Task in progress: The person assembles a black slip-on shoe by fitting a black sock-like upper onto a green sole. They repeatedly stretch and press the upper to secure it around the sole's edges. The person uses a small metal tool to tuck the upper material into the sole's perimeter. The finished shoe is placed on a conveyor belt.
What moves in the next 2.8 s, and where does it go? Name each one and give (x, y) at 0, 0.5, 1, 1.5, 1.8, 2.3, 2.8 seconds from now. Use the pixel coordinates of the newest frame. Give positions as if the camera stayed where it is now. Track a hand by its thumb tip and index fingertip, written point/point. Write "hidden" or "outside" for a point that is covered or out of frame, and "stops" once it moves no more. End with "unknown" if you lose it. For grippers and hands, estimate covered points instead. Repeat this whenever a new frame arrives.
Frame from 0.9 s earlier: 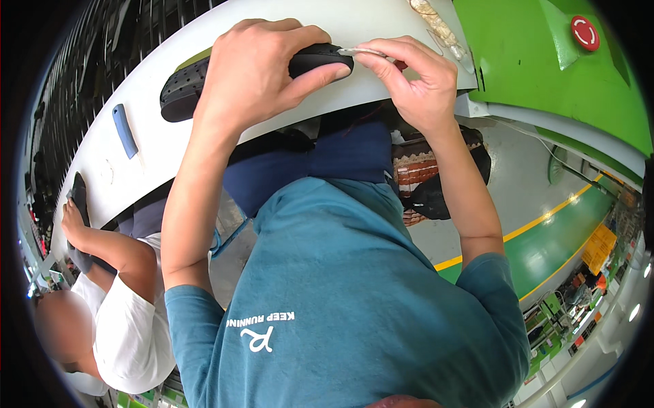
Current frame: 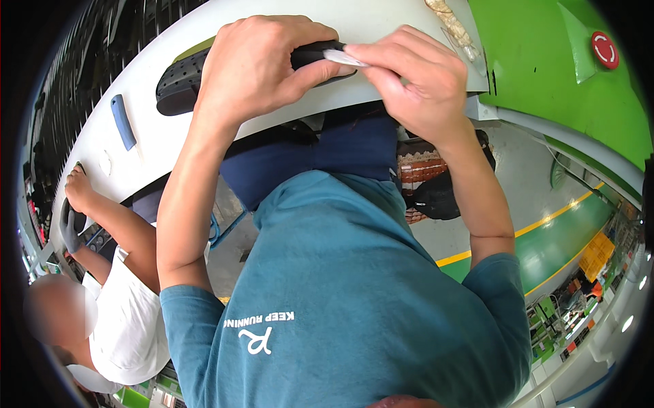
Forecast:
small metal tool: (359, 62) (375, 63) (394, 60) (373, 60) (369, 60) (369, 54) (388, 57)
right hand: (370, 64)/(358, 52) (379, 64)/(367, 50) (395, 62)/(390, 52) (377, 64)/(369, 54) (373, 63)/(365, 53) (374, 62)/(368, 51) (386, 62)/(381, 50)

